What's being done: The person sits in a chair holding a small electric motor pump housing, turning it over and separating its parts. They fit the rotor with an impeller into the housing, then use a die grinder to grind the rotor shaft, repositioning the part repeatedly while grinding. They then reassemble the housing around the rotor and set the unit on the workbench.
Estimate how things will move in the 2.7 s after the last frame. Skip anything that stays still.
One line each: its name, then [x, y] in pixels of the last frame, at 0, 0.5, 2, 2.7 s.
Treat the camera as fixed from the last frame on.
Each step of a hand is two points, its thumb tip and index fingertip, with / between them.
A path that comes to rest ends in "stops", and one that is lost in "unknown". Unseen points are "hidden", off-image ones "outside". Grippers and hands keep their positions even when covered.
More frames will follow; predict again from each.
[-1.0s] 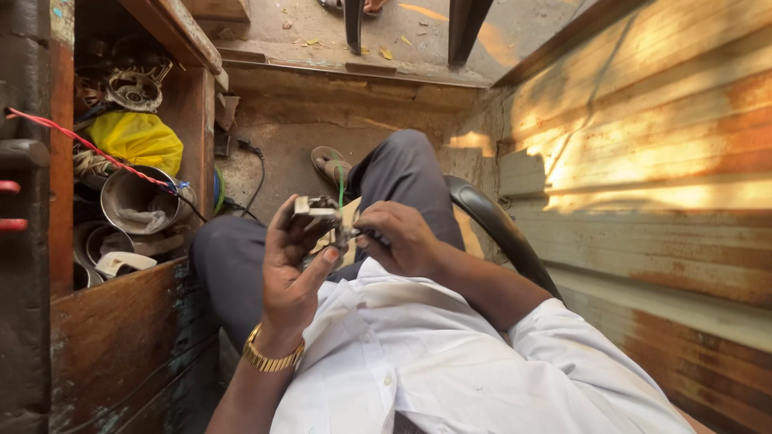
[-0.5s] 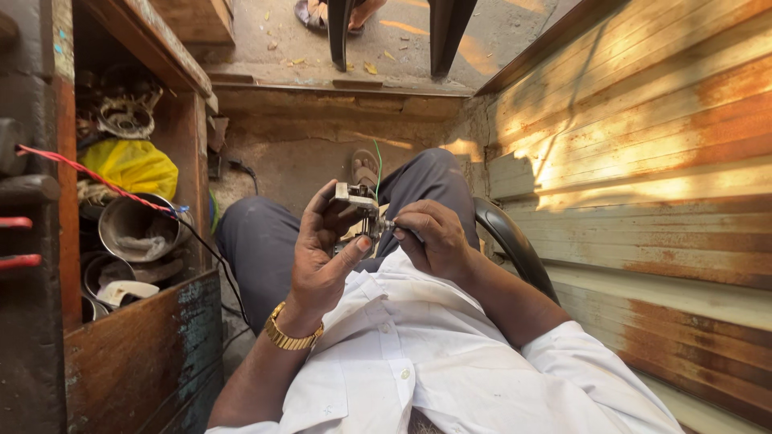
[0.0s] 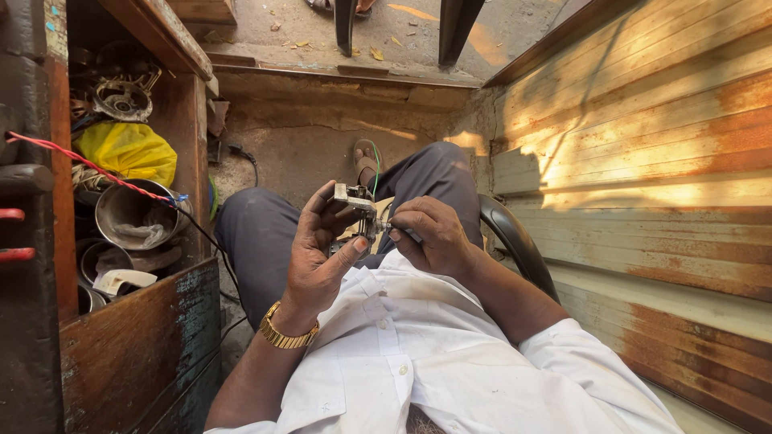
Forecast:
small motor housing with green wire: [358, 212] [366, 212] [357, 195] [165, 308]
small dark metal tool: [404, 229] [408, 231] [407, 205] [289, 247]
left hand: [362, 243]/[334, 184] [368, 244]/[343, 187] [374, 226]/[338, 165] [211, 321]/[101, 300]
right hand: [390, 232]/[395, 220] [392, 235]/[399, 221] [393, 204]/[395, 195] [274, 261]/[263, 246]

